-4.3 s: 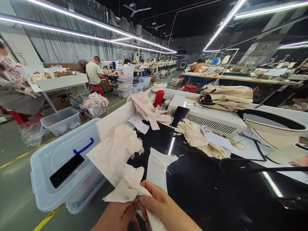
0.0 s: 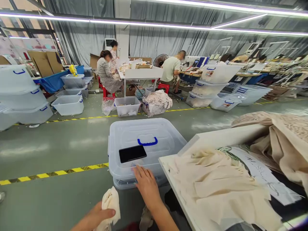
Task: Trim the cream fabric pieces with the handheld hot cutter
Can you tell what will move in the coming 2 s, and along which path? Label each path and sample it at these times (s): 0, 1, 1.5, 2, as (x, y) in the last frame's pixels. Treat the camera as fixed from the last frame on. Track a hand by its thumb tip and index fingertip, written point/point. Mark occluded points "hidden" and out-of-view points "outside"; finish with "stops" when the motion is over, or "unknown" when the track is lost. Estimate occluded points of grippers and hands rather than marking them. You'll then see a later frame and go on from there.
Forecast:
tied bundle of cream fabric: (110, 207) (115, 193) (114, 175) (108, 162)
left hand: (117, 211)/(118, 212) (124, 183)/(121, 185) (121, 174)/(119, 162) (108, 167)/(111, 157)
right hand: (139, 180)/(132, 168) (141, 171)/(135, 163) (138, 170)/(134, 163) (134, 170)/(134, 164)

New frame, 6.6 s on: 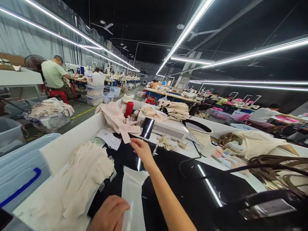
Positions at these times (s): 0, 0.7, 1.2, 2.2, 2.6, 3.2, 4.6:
single cream fabric piece: (133, 194) (130, 209) outside outside outside (147, 203) (146, 220)
left hand: (117, 208)/(130, 211) (134, 188)/(131, 185) (51, 223)/(46, 230) (125, 220)/(108, 225) (135, 211)/(120, 219) (151, 224)/(150, 213) outside
right hand: (130, 140)/(130, 138) (135, 185)/(133, 189) (127, 189)/(124, 178) outside outside (170, 197)/(151, 179) (157, 195)/(154, 199)

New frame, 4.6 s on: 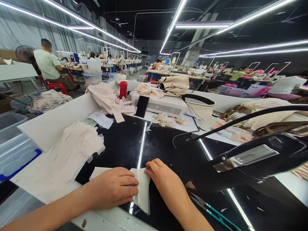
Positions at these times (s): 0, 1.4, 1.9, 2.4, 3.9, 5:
single cream fabric piece: (137, 185) (137, 183) (129, 179) (129, 179) (126, 177) (128, 176)
black handheld hot cutter: (250, 164) (250, 164) (239, 172) (231, 209) (215, 201) (213, 199)
left hand: (135, 198)/(139, 193) (136, 184)/(142, 177) (143, 208)/(145, 196) (148, 209)/(140, 210) (146, 194)/(147, 203) (143, 206)/(144, 207)
right hand: (150, 166)/(147, 169) (217, 181)/outside (190, 169)/(213, 157) (203, 214)/(210, 170) (189, 203)/(202, 168) (190, 200)/(204, 167)

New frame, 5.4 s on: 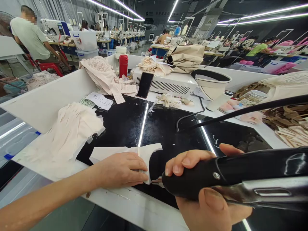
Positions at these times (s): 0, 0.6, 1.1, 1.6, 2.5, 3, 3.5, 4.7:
single cream fabric piece: (130, 155) (130, 154) (130, 154) (131, 168) (117, 165) (116, 164) (116, 164) (126, 171)
black handheld hot cutter: (241, 180) (238, 176) (240, 175) (296, 156) (259, 149) (265, 150) (257, 152) (266, 156)
left hand: (146, 179)/(147, 180) (146, 179)/(148, 180) (146, 179)/(149, 177) (139, 195)/(144, 191) (152, 178)/(158, 171) (150, 178)/(158, 169) (152, 177)/(157, 169) (145, 171)/(150, 171)
right hand: (204, 179)/(223, 146) (195, 171)/(218, 145) (191, 172)/(214, 145) (234, 150)/(260, 131) (214, 152)/(227, 139) (213, 150)/(235, 131) (210, 149)/(233, 132) (213, 153)/(236, 133)

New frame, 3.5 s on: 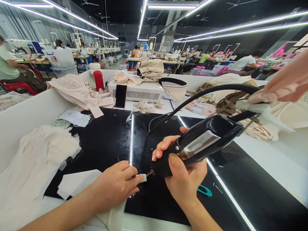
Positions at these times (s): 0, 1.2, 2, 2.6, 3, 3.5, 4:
single cream fabric piece: (99, 185) (109, 190) (108, 190) (107, 190) (108, 190) (109, 188) (105, 181)
black handheld hot cutter: (197, 145) (200, 149) (192, 145) (193, 153) (204, 151) (202, 157) (211, 177)
left hand: (138, 188)/(142, 177) (129, 184)/(134, 183) (130, 182)/(135, 181) (129, 183)/(136, 181) (129, 183)/(135, 182) (116, 186)/(129, 178) (116, 192)/(129, 184)
right hand: (168, 150)/(182, 131) (169, 154)/(183, 132) (163, 150)/(178, 130) (162, 160)/(175, 136) (171, 158)/(186, 134) (167, 161)/(183, 139) (167, 175)/(187, 152)

